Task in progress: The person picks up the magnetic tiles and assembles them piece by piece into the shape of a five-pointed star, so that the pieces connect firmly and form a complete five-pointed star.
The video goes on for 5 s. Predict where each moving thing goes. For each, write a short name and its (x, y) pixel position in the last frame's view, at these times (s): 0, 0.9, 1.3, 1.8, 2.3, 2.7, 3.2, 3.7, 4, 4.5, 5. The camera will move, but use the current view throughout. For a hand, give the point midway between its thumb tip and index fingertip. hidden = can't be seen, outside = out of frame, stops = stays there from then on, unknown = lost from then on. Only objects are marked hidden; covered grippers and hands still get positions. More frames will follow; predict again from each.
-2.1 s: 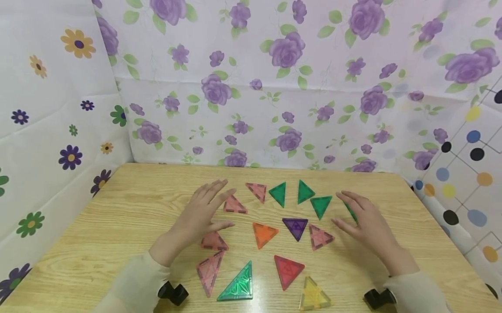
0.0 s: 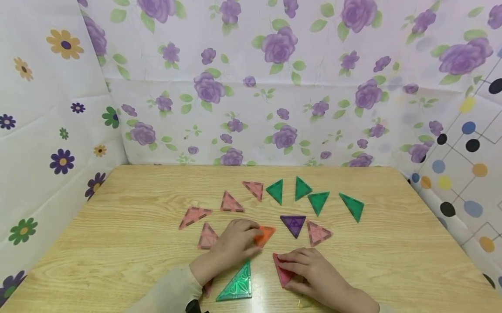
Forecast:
orange triangle tile: (263, 234) (268, 246) (270, 252) (274, 257) stops
red triangle tile: (285, 269) (291, 261) stops
yellow triangle tile: (306, 301) (306, 301) (306, 301) (306, 301) (306, 301) (306, 301) (309, 290) (311, 292) (314, 289) (320, 282) (322, 273)
left hand: (260, 239) (265, 255) (270, 259) (274, 261) (275, 262) (279, 262) (281, 262) (280, 263) (281, 266) stops
right hand: (276, 272) (282, 263) (281, 261) (281, 261) (282, 265) (281, 266) (294, 280) (297, 285) (300, 284) (307, 276) (311, 269)

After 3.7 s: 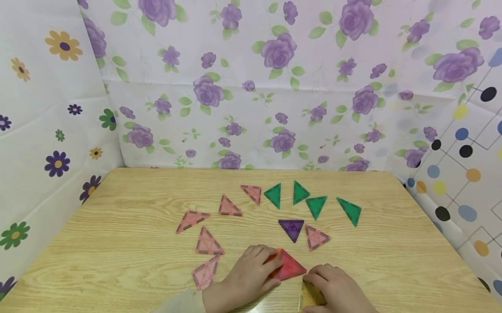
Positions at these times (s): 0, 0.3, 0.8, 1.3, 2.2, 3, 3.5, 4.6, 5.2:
orange triangle tile: (273, 260) (273, 259) (273, 260) (274, 261) (280, 268) stops
red triangle tile: (289, 267) (289, 266) (289, 267) (289, 268) (293, 281) stops
yellow triangle tile: (311, 296) (314, 294) (320, 286) (321, 278) (316, 275) (310, 273) stops
pink equilateral triangle tile: (315, 237) (315, 237) (315, 237) (315, 237) (315, 237) (315, 237) (315, 236) (315, 239) (308, 249)
left hand: (279, 268) (279, 271) (279, 272) (279, 274) (280, 283) stops
right hand: (296, 290) (299, 289) (306, 281) (309, 274) (305, 272) (301, 273) (306, 253) (306, 240) (300, 246)

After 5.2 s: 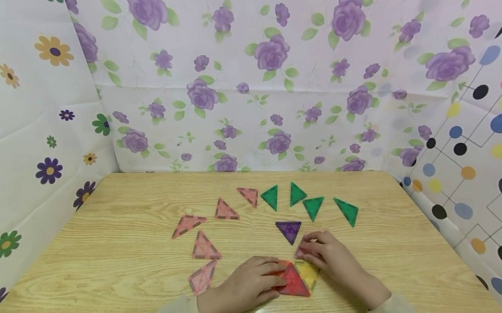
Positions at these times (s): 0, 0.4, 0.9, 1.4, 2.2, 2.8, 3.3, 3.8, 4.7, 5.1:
orange triangle tile: (280, 269) (278, 265) (274, 267) (274, 267) (274, 267) (274, 267) (275, 257) stops
red triangle tile: (293, 283) (291, 278) (291, 277) (291, 277) (291, 277) (291, 277) (292, 265) stops
yellow triangle tile: (307, 273) (305, 270) (305, 269) (305, 269) (305, 269) (305, 269) (305, 259) stops
pink equilateral triangle tile: (306, 251) (303, 250) (303, 250) (302, 249) (302, 248) (301, 246) (301, 239) stops
purple triangle tile: (289, 230) (289, 230) (289, 230) (289, 230) (283, 229) (276, 236) (275, 238) stops
left hand: (280, 284) (279, 282) (276, 268) (277, 233) (278, 236) (275, 244) (277, 252) (276, 255) (272, 245) (271, 224)
right hand: (297, 248) (295, 250) (294, 250) (293, 251) (293, 251) (293, 248) (293, 241) (293, 240) (294, 239) (303, 226)

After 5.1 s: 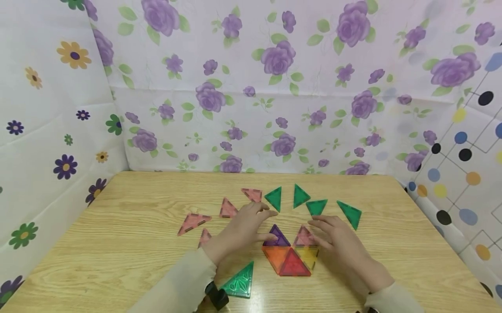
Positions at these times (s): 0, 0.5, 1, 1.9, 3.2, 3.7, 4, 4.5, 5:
green triangle tile: (316, 207) (316, 207) (316, 207) (317, 208) (316, 214) (319, 217) (318, 218) stops
green triangle tile: (351, 213) (351, 213) (348, 214) (349, 213) (333, 218) (328, 218) (328, 218) (329, 218) (326, 224)
left hand: (274, 224) (287, 208) (301, 206) (311, 212) (310, 224) (312, 226) (312, 225) (298, 213) (281, 198)
right hand: (305, 227) (319, 215) (332, 208) (345, 214) (327, 220) (323, 220) (323, 220) (321, 216) (316, 206)

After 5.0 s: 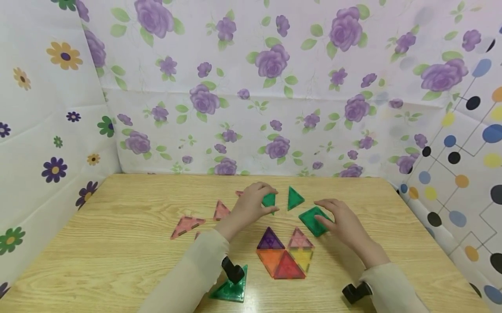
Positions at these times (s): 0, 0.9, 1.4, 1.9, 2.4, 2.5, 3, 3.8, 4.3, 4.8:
green triangle tile: (294, 199) (294, 198) (294, 198) (291, 200) (287, 202) stops
left hand: (275, 200) (263, 197) (267, 200) (270, 203) (270, 209) (270, 210) (270, 212) (275, 200) (270, 198) (257, 210)
right hand: (310, 208) (293, 192) (288, 199) (286, 204) (283, 207) (283, 208) (281, 211) (282, 205) (281, 205) (276, 215)

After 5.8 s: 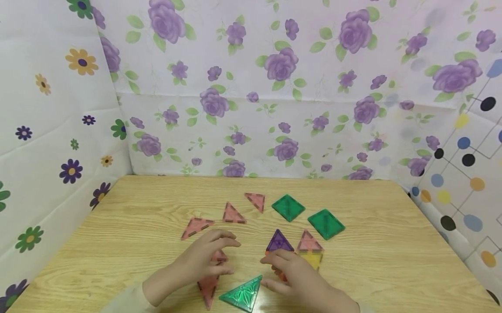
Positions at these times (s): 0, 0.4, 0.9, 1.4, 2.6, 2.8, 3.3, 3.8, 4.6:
green right triangle tile: (245, 295) (245, 295) (244, 296) (245, 295) (254, 292) (253, 291) (254, 289) (254, 289) (251, 294)
pink right triangle tile: (208, 288) (208, 288) (209, 282) (213, 285) (234, 289) (238, 290) (239, 286) stops
pink equilateral triangle tile: (217, 256) (217, 256) (217, 256) (217, 256) (224, 252) (226, 252) (229, 251) (232, 260) (237, 262)
left hand: (235, 255) (227, 271) (218, 284) (221, 288) (241, 289) (243, 290) (246, 288) (237, 266) (230, 268)
right hand: (258, 268) (251, 283) (244, 293) (245, 292) (253, 286) (254, 284) (255, 281) (254, 281) (242, 284)

